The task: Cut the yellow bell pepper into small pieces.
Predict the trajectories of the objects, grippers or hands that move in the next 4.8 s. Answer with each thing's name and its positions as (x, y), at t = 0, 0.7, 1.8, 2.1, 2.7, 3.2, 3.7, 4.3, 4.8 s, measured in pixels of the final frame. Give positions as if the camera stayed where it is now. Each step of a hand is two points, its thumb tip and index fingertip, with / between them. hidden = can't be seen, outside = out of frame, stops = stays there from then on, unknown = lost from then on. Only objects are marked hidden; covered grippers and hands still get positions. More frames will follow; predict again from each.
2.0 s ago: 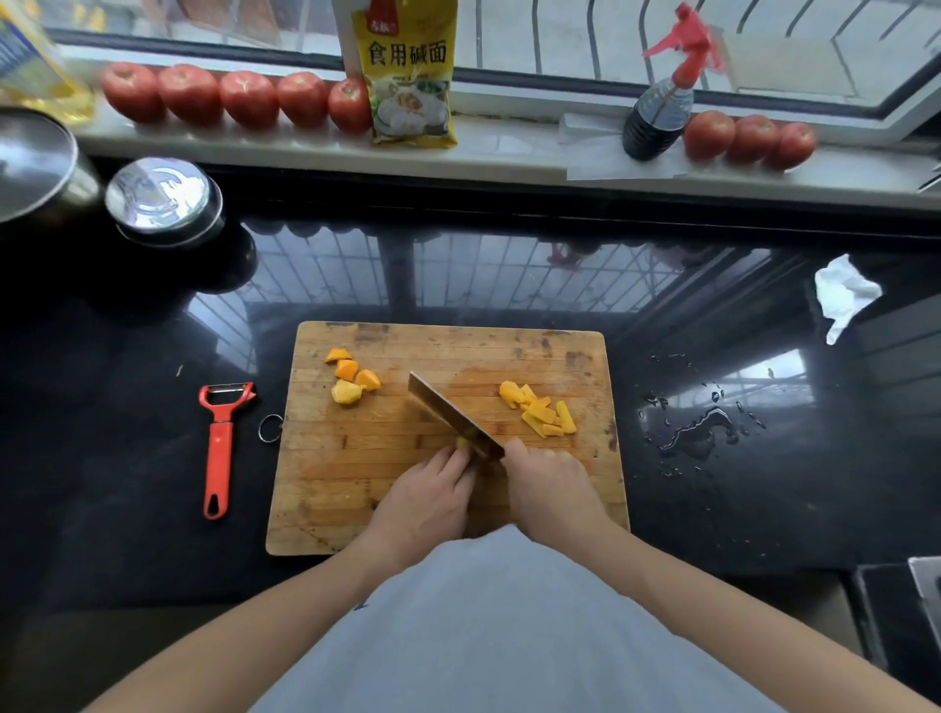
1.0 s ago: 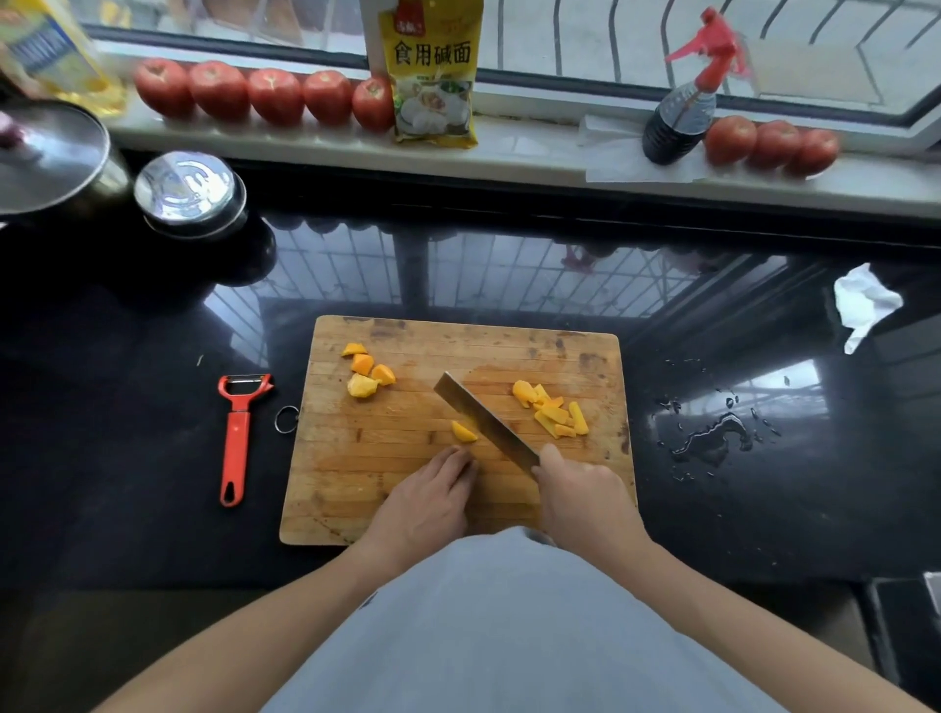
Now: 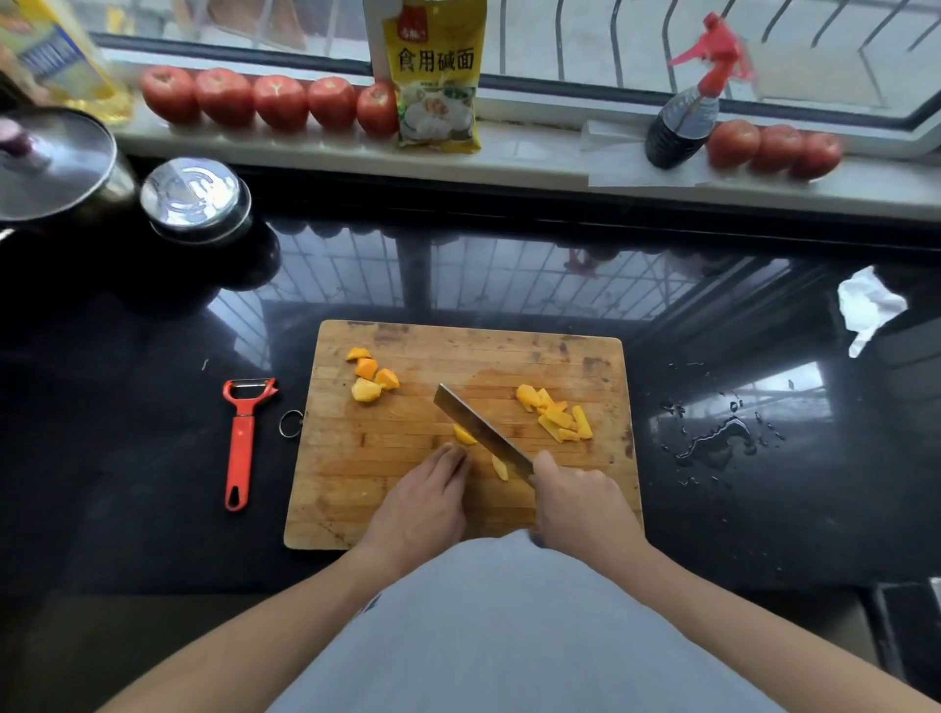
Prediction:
steel cleaver with wooden handle: (496, 440) (486, 445) (479, 454) (489, 430) (525, 443) (566, 455) (556, 477) (534, 455) (538, 457)
small yellow pepper wedge: (463, 437) (458, 438) (462, 443) (465, 444) (526, 433) hidden hidden hidden hidden
large pale yellow pepper chunk: (366, 391) (366, 391) (366, 391) (366, 391) (366, 391) (366, 391) (366, 391) (370, 391) (390, 404)
left hand: (449, 532)/(453, 477) (449, 517)/(454, 466) (441, 526)/(451, 470) (450, 490)/(461, 453) (391, 414)/(416, 397) (563, 453)/(570, 441) (539, 440)/(573, 411) (375, 410)/(371, 387) (383, 410)/(383, 417)
right hand: (527, 496)/(540, 485) (514, 509)/(521, 491) (509, 501)/(513, 501) (509, 475)/(519, 485) (589, 484)/(579, 462) (622, 470)/(615, 479) (600, 498)/(599, 502) (569, 490)/(566, 485) (573, 498)/(571, 488)

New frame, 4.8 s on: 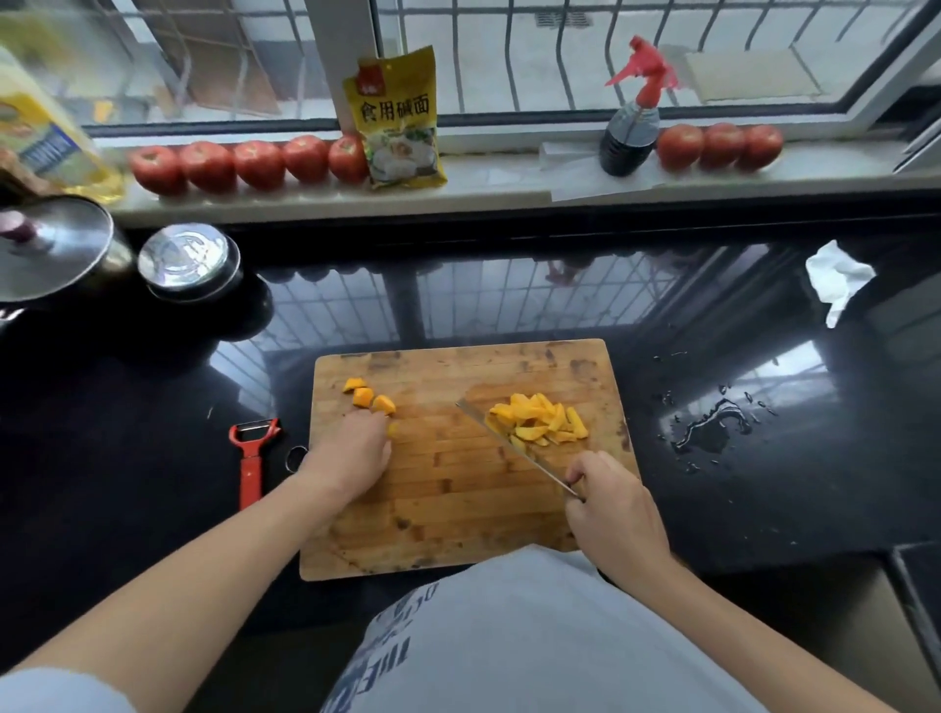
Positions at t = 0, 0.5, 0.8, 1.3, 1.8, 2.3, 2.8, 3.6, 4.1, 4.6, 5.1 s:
steel cleaver with wooden handle: (534, 459) (525, 467) (502, 479) (503, 491) (478, 466) (502, 495) (495, 460) (488, 466) (490, 490) (491, 480) (485, 477)
large pale yellow pepper chunk: (388, 428) (461, 490) (477, 492) (485, 494) (479, 491) (480, 491) (477, 491) stops
left hand: (382, 434)/(383, 441) (434, 482)/(428, 490) (463, 483)/(451, 486) (470, 481)/(477, 503) (477, 486)/(477, 496) (474, 487)/(476, 498) (473, 485)/(476, 496) (470, 487)/(477, 498) (469, 486)/(476, 491) (463, 497)/(472, 506) (464, 493)/(473, 501)
right hand: (573, 494)/(568, 484) (548, 490)/(552, 506) (537, 504)/(546, 521) (542, 524)/(551, 536) (521, 502)/(524, 511) (549, 530)/(553, 540) (527, 494)/(535, 514) (519, 499)/(529, 516) (535, 525)/(537, 533) (526, 514)/(536, 525) (521, 510)/(524, 519)

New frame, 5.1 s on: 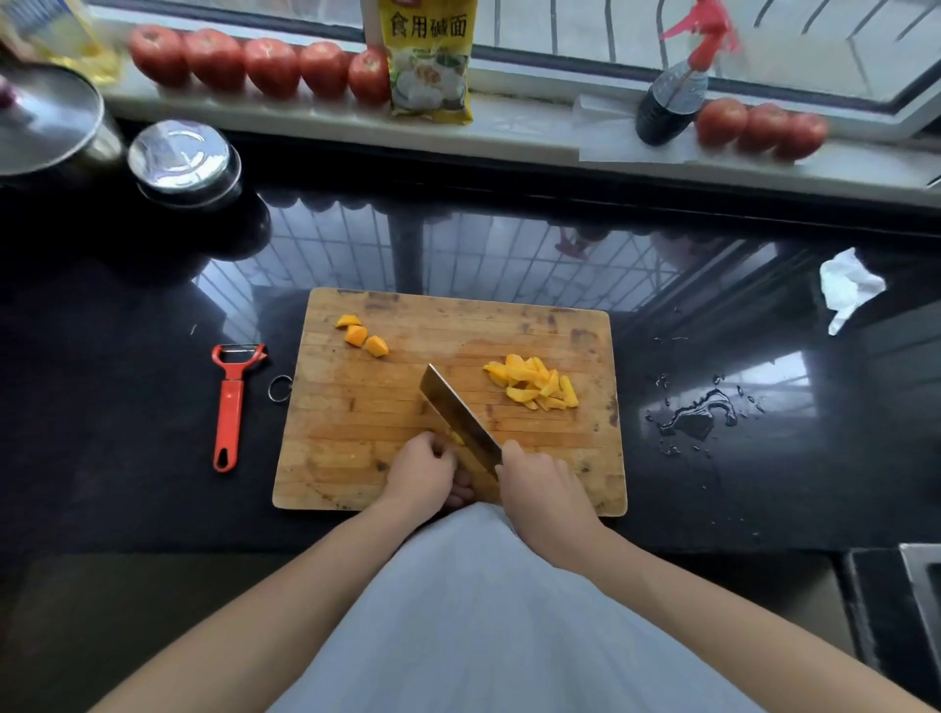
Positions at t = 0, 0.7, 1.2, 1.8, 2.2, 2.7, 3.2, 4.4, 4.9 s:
steel cleaver with wooden handle: (472, 431) (514, 387) (582, 386) (532, 438) (519, 471) (539, 406) (511, 423) (496, 443) (498, 444)
rounded yellow pepper chunk: (376, 345) (376, 345) (376, 345) (376, 345) (376, 345) (385, 347) hidden (438, 445) (448, 459)
left hand: (447, 444)/(456, 454) (413, 450)/(423, 437) (473, 421)/(497, 362) (522, 426)/(547, 435) (358, 339)/(382, 327) (380, 348)/(393, 344) (433, 416)/(426, 413) (439, 446)/(445, 440) (444, 458)/(445, 465)
right hand: (502, 468)/(505, 476) (538, 408)/(548, 418) (602, 411)/(592, 410) (587, 457)/(581, 453) (561, 495)/(551, 479) (570, 430)/(561, 417) (536, 447)/(527, 431) (519, 471)/(513, 475) (523, 472)/(519, 482)

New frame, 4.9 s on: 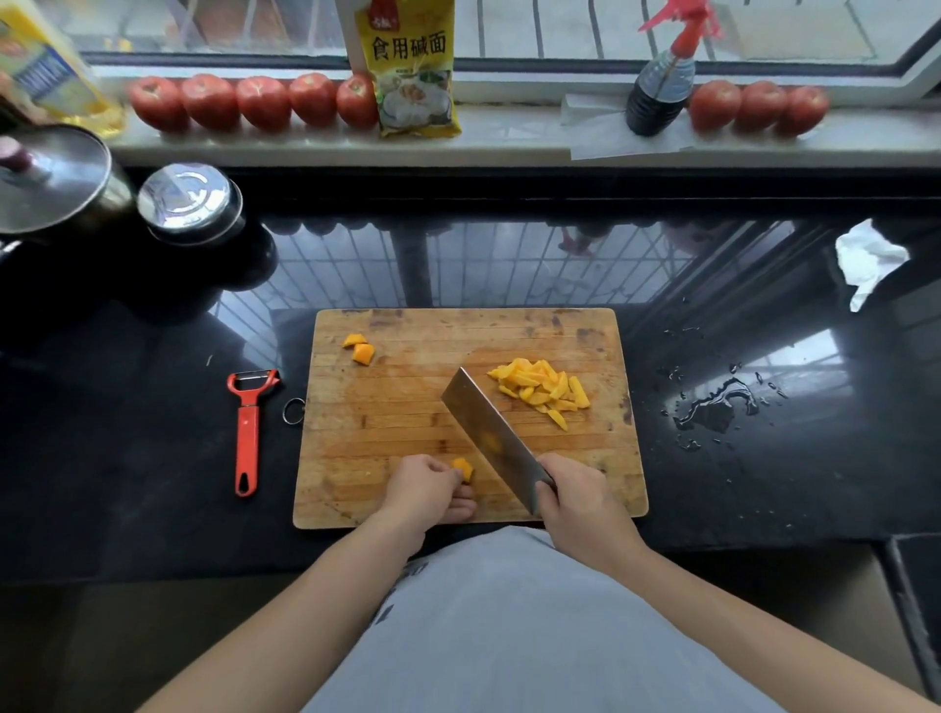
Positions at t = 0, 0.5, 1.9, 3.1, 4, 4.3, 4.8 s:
steel cleaver with wooden handle: (507, 451) (491, 468) (492, 458) (495, 466) (475, 459) (513, 402) (527, 439)
rounded yellow pepper chunk: (462, 469) (472, 454) (474, 461) (472, 462) (485, 438) (497, 432) (517, 421)
left hand: (457, 468)/(458, 475) (470, 461)/(484, 479) (468, 459)/(485, 479) (464, 464)/(483, 476) (412, 455)/(428, 468) (338, 414)/(348, 421) (480, 435)/(521, 433)
right hand: (535, 478)/(531, 488) (561, 514)/(549, 504) (551, 502)/(546, 503) (549, 503)/(545, 507) (527, 494)/(526, 497) (554, 427)/(554, 431) (588, 462)/(571, 450)

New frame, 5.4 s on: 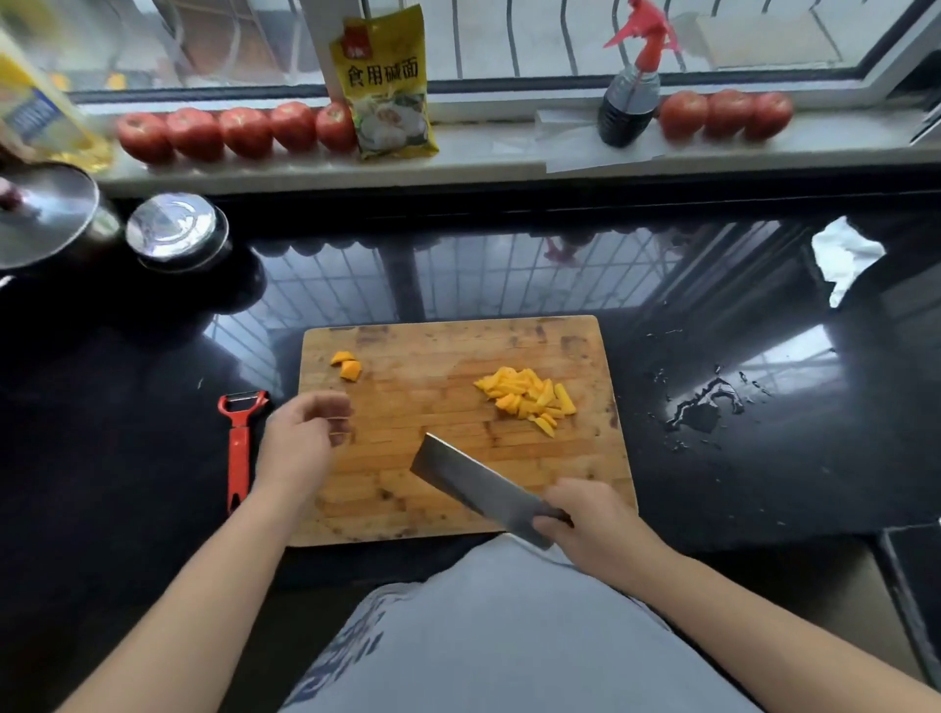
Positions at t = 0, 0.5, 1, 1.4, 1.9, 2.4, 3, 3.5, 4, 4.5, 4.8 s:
steel cleaver with wooden handle: (501, 500) (541, 425) (515, 438) (502, 433) (489, 449) (464, 453) (470, 448) (462, 452) (461, 457) (470, 470) (481, 467)
orange-yellow pepper chunk: (350, 370) (381, 404) (414, 439) (441, 467) (475, 470) (475, 476) (477, 473) (472, 478) (474, 480) (481, 468) (470, 474)
left hand: (318, 424)/(349, 400) (351, 382)/(359, 364) (344, 378)/(347, 371) (423, 457)/(428, 481) (483, 475)/(494, 505) (474, 477)/(486, 501) (469, 485)/(483, 503) (469, 486)/(486, 505) (469, 488)/(486, 506) (466, 486)/(483, 505) (462, 484)/(474, 495)
right hand: (536, 518)/(554, 536) (572, 452)/(579, 470) (540, 460)/(539, 471) (526, 454)/(523, 456) (530, 479)/(539, 495) (516, 487)/(519, 494) (516, 476)/(519, 489) (508, 483)/(513, 494) (506, 483)/(512, 495) (532, 516)/(527, 518) (523, 496)/(535, 509)

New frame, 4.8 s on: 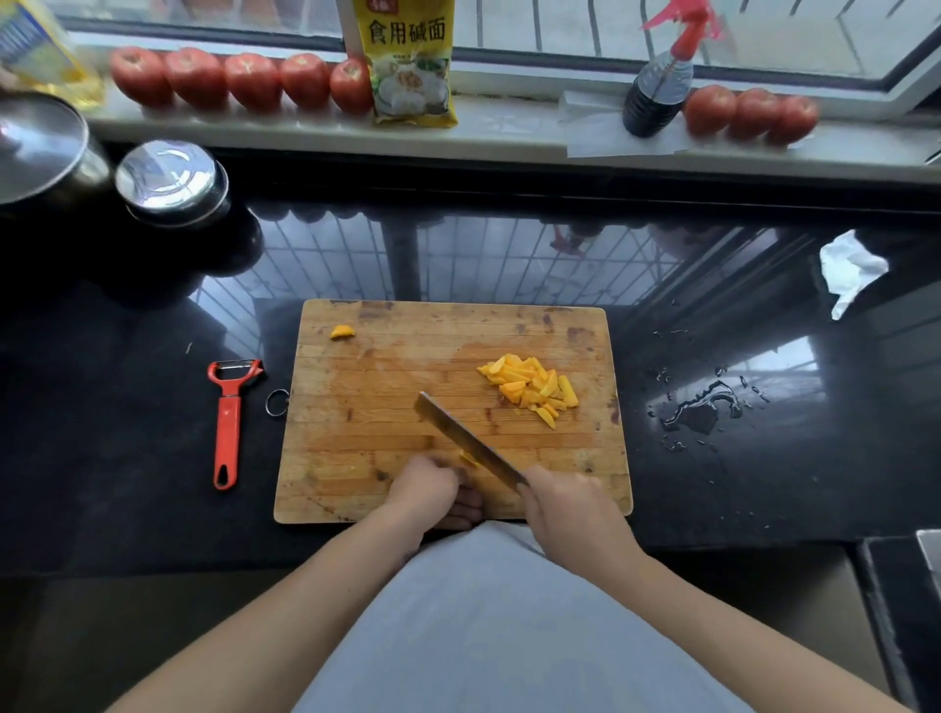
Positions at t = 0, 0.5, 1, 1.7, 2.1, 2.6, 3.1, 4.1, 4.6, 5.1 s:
steel cleaver with wooden handle: (484, 454) (548, 427) (523, 482) (574, 502) (582, 425) (558, 377) (556, 394) (536, 412) (492, 487) (528, 452)
orange-yellow pepper chunk: (469, 460) (454, 444) (438, 429) hidden hidden hidden hidden hidden hidden hidden
narrow yellow pepper wedge: (341, 332) (341, 332) (341, 332) (341, 332) (341, 332) (341, 332) (341, 332) (343, 331) (404, 383) (468, 439)
left hand: (460, 469)/(472, 481) (459, 454)/(460, 456) (429, 417)/(432, 420) (424, 411)/(451, 404) (406, 429)/(433, 421) (482, 456)/(522, 387) (427, 373)/(440, 359) (336, 349)/(347, 325) (395, 411)/(385, 413) (458, 442)/(456, 438)
right hand: (525, 485)/(536, 499) (571, 462)/(588, 490) (566, 515)/(589, 534) (621, 517)/(649, 534) (615, 439)/(635, 457) (589, 399)/(601, 421) (596, 425)/(591, 439) (565, 453)/(566, 464) (540, 532)/(528, 523) (554, 488)/(556, 517)

